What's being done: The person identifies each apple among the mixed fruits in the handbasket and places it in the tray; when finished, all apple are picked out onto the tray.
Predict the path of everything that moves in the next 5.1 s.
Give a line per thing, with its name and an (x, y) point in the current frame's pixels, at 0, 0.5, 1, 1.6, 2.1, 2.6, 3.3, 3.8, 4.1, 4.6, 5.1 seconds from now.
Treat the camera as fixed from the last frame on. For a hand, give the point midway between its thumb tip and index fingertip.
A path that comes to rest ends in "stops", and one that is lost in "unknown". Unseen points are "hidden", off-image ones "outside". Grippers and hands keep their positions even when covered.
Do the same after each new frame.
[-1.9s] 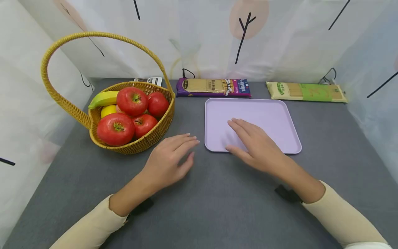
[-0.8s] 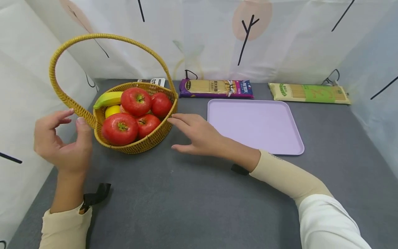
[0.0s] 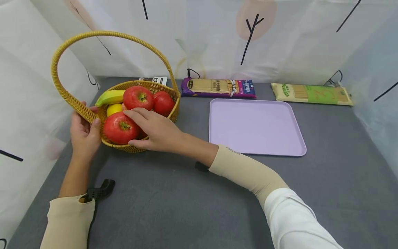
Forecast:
red apple: (121, 128) (122, 128) (125, 134) (159, 146) (197, 126) (221, 111) (221, 101) stops
right hand: (124, 128) (117, 128) (123, 137) (155, 149) (192, 125) (218, 110) (222, 99) (220, 97) (204, 100) (156, 107) (136, 102)

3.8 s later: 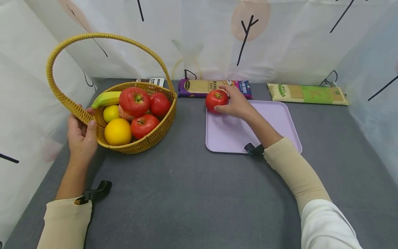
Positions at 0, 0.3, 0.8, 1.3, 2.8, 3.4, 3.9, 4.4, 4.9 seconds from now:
red apple: (134, 102) (134, 102) (134, 102) (134, 102) (131, 113) (127, 129) (133, 131) (154, 124) (198, 95)
right hand: (216, 97) (201, 101) (152, 108) (133, 103) (127, 113) (123, 130) (128, 132) (149, 124) (194, 92)

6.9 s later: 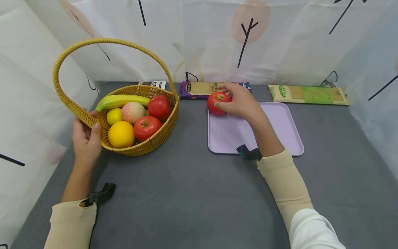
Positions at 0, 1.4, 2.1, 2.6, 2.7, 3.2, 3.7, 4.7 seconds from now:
red apple: (147, 129) (143, 129) (138, 126) (138, 123) (138, 122) (141, 118) (149, 118) (213, 90)
right hand: (216, 96) (139, 133) (134, 124) (133, 121) (133, 121) (134, 118) (142, 116) (207, 86)

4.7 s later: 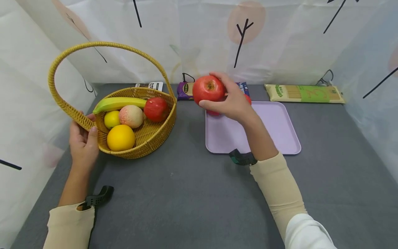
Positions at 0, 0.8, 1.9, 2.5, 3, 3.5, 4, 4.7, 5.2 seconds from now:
red apple: (209, 91) (263, 85) (262, 105) stops
red apple: (156, 109) (156, 109) (156, 109) (156, 109) (149, 109) (148, 109) (145, 104) (142, 110) (149, 120)
right hand: (204, 87) (260, 80) (258, 85) (156, 112) (144, 117) (145, 109) (140, 105) (138, 110) (147, 120)

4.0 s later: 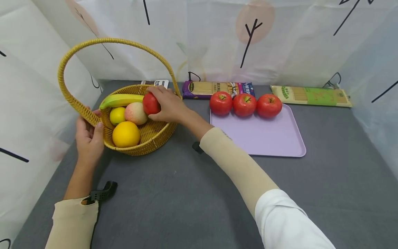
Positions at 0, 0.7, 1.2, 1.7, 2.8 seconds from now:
red apple: (153, 103) (154, 109) (164, 119) (163, 126) (214, 117)
right hand: (146, 103) (145, 108) (153, 118) (157, 126) (208, 114)

